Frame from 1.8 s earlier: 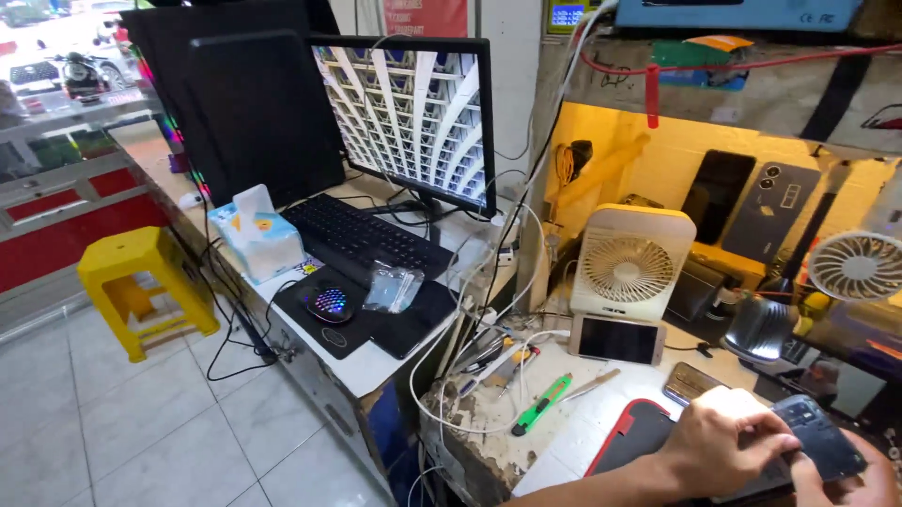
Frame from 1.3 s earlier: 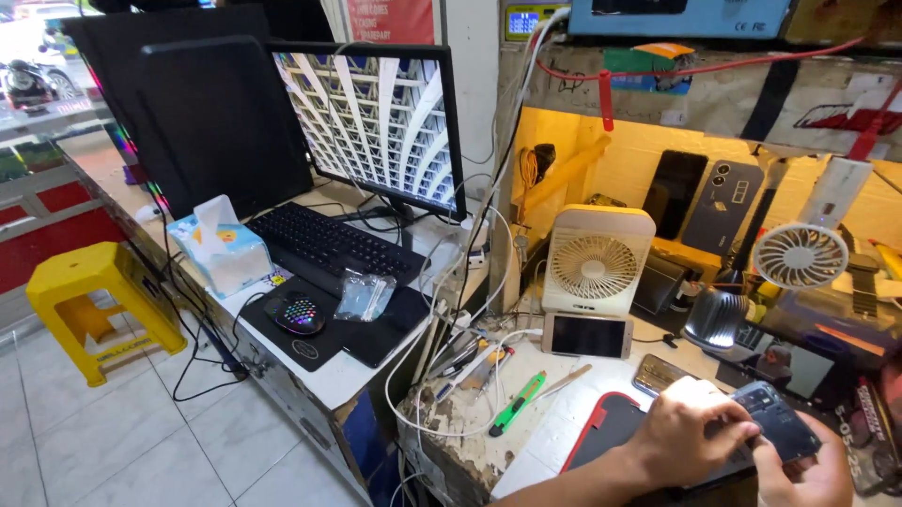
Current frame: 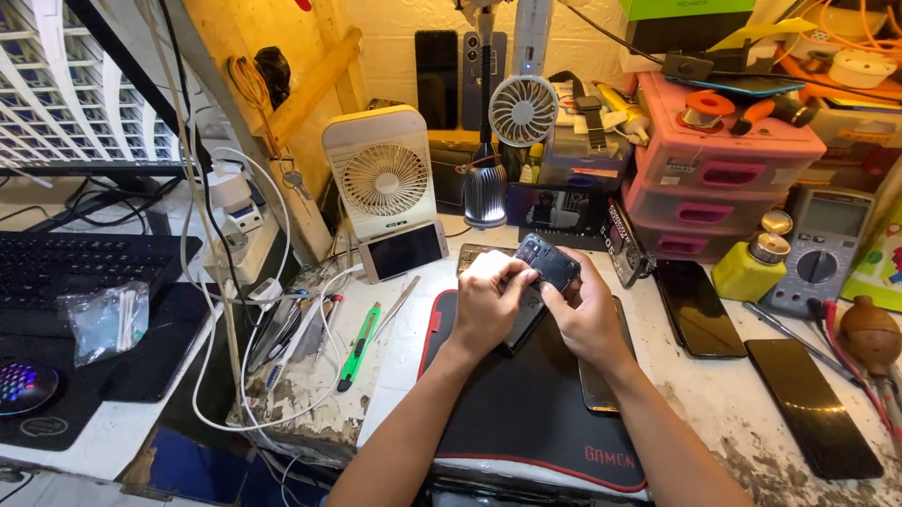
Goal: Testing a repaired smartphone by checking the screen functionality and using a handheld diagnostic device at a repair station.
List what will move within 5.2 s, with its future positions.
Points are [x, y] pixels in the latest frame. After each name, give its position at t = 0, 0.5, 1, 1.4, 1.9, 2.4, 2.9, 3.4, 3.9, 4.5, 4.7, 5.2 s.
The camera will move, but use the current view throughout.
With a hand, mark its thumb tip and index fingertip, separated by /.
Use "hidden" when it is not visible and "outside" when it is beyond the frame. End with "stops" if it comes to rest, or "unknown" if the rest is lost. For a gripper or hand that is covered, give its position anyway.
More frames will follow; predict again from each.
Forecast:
opened smartphone body: [533, 289] [534, 288] [548, 286] [542, 290] [539, 294] [532, 302] [517, 276] [520, 282] [524, 287] [541, 290] [535, 275] [525, 272]
blue phone back cover: [600, 369] [600, 369] [600, 369] [600, 369] [600, 369] [600, 369] [594, 353] [614, 334] [573, 297] [529, 298] [509, 289] [496, 284]
left hand: [536, 271]/[533, 275] [534, 271]/[533, 278] [544, 274]/[538, 279] [545, 282]/[526, 255] [543, 284]/[535, 264] [535, 300]/[532, 258] [514, 275]/[499, 249] [487, 242]/[533, 250] [515, 258]/[507, 231] [528, 271]/[516, 234] [527, 267]/[515, 230] [514, 258]/[498, 221]
right hand: [547, 288]/[555, 250] [545, 284]/[553, 250] [555, 279]/[565, 251] [556, 281]/[565, 255] [554, 285]/[564, 259] [557, 275]/[558, 246] [581, 352]/[614, 315] [649, 326]/[652, 318] [611, 279]/[621, 264] [557, 273]/[559, 256] [542, 280]/[543, 258] [529, 290]/[529, 243]

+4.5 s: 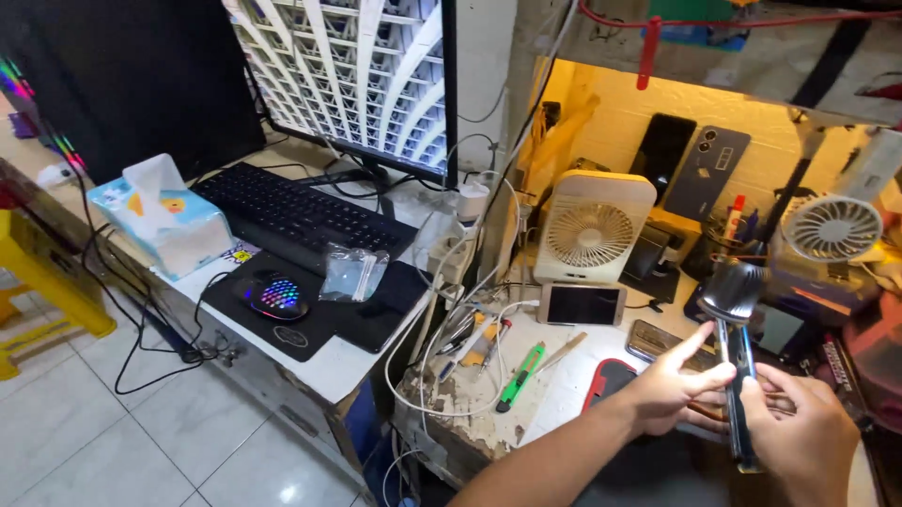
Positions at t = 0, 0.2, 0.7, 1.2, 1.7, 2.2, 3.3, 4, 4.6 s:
opened smartphone body: [731, 392] [726, 375] [712, 367] [716, 370] [710, 364] [724, 377] [729, 422] [712, 388] [772, 462]
blue phone back cover: [746, 397] [733, 379] [716, 367] [720, 370] [718, 365] [731, 377] [730, 423] [714, 389] [776, 463]
left hand: [732, 368]/[709, 325] [730, 363]/[708, 320] [716, 349]/[693, 305] [720, 353]/[700, 311] [711, 346]/[692, 313] [714, 345]/[722, 327] [734, 368]/[728, 388] [680, 332]/[696, 363] [732, 387]/[732, 441]
right hand: [754, 382]/[759, 364] [735, 382]/[740, 360] [710, 386]/[721, 339] [712, 390]/[722, 344] [709, 383]/[714, 344] [737, 370]/[739, 345] [773, 358]/[800, 410] [714, 398]/[708, 442] [801, 430]/[785, 489]

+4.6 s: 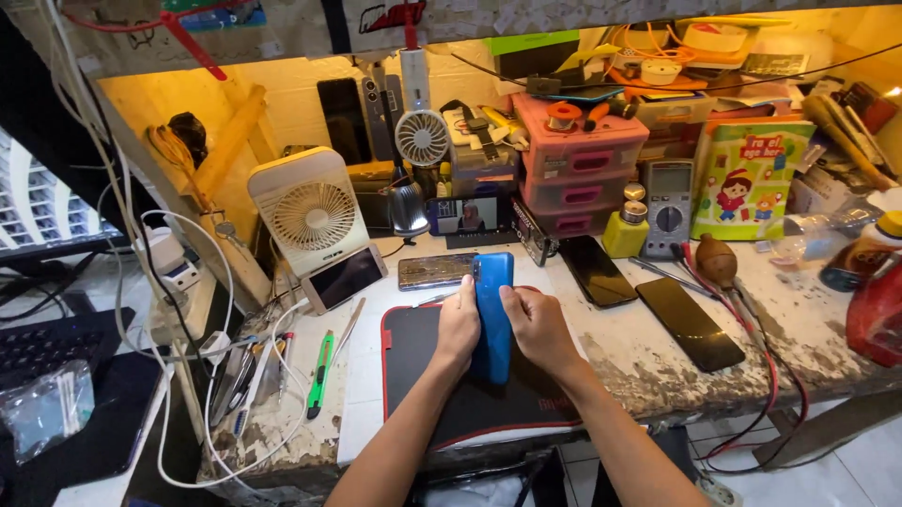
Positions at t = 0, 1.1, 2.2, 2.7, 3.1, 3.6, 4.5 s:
opened smartphone body: [492, 317] [592, 325] [595, 267] [598, 271] stops
blue phone back cover: [492, 317] [595, 325] [595, 267] [598, 271] stops
left hand: [468, 276]/[488, 313] [584, 309]/[576, 337] [518, 381]/[521, 353] [485, 346]/[479, 352] [461, 323]/[453, 330] [424, 305]/[434, 284] [405, 296]/[409, 276]
right hand: [501, 283]/[514, 326] [630, 284]/[602, 321] [576, 263]/[609, 262] [384, 298]/[417, 303] [520, 370]/[530, 350] [170, 200]/[187, 209] [95, 129]/[115, 149]

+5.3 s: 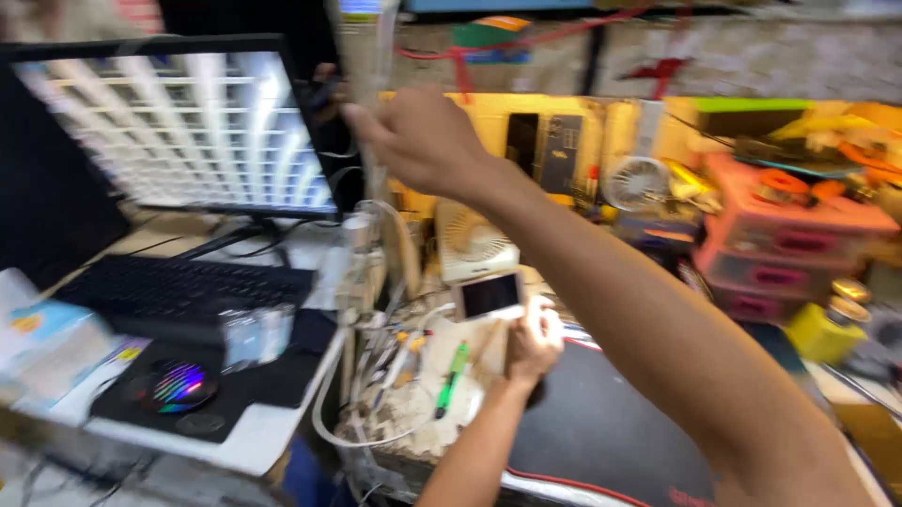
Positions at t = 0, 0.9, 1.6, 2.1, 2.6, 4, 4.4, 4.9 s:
white-backed smartphone: hidden hidden hidden [309, 25] [580, 434] [603, 329] [604, 341] [609, 337]
left hand: [547, 315]/[551, 306] [524, 313]/[527, 328] [522, 313]/[522, 328] [525, 311]/[531, 322] [565, 339]/[570, 351] [596, 311]/[605, 308] [593, 319]/[610, 317] [596, 315]/[605, 335]
right hand: [345, 106]/[407, 154] [460, 93]/[489, 138] outside/[254, 29] [328, 36]/[330, 49] [685, 382]/[647, 368] [627, 319]/[626, 341] [616, 337]/[623, 343] [636, 324]/[631, 341]

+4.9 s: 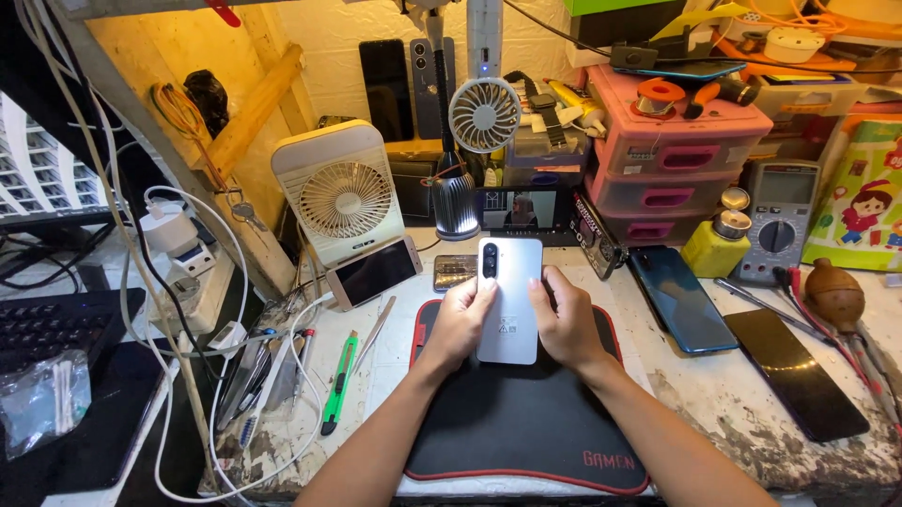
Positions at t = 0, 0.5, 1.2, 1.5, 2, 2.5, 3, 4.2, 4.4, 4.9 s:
white-backed smartphone: [509, 300] [508, 302] [506, 319] [506, 316] [509, 314] [473, 307] [471, 316] [483, 324] [490, 324] [498, 328]
left hand: [492, 278]/[504, 299] [496, 280]/[509, 298] [498, 282]/[500, 303] [497, 282]/[500, 301] [504, 297]/[500, 289] [462, 261]/[502, 294] [437, 261]/[512, 293] [464, 276]/[537, 301] [472, 282]/[541, 310] [488, 285]/[545, 332]
right hand: [534, 281]/[533, 299] [533, 281]/[535, 302] [529, 290]/[521, 310] [532, 290]/[523, 307] [535, 284]/[526, 303] [493, 320]/[475, 298] [530, 301]/[525, 259] [550, 290]/[538, 267] [554, 281]/[555, 281] [552, 276]/[563, 294]

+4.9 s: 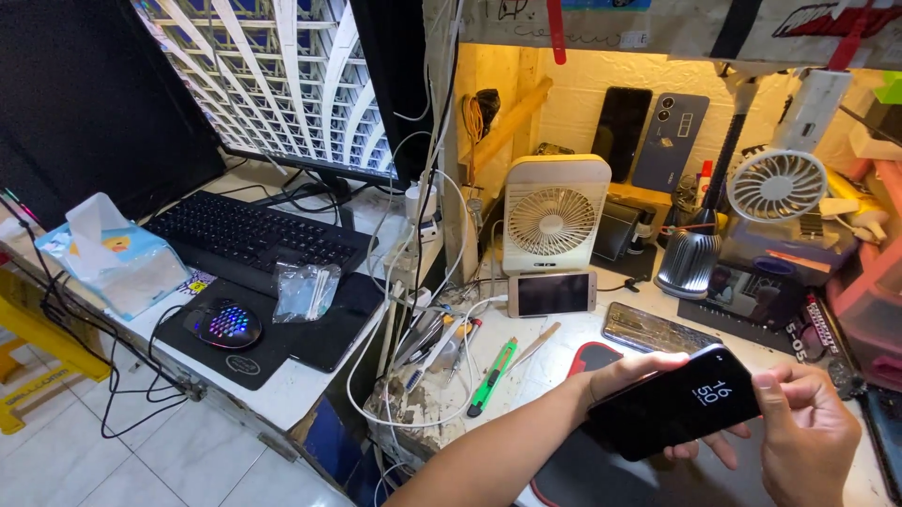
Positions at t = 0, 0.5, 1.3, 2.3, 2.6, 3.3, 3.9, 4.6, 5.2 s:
white-backed smartphone: [676, 403] [670, 415] [668, 387] [684, 385] [685, 384] [680, 375] [684, 379] [676, 408] [673, 394]
left hand: [688, 355]/[742, 432] [700, 377]/[716, 458] [663, 327]/[727, 395] [675, 342]/[734, 378] [678, 348]/[738, 381] [670, 333]/[722, 360] [667, 335]/[731, 368] [700, 369]/[732, 414] [698, 357]/[721, 412]
right hand: [763, 376]/[773, 402] [738, 380]/[735, 377] [779, 386]/[738, 348] [721, 392]/[739, 341] [709, 393]/[744, 342] [733, 403]/[732, 357] [674, 426]/[661, 393] outside outside

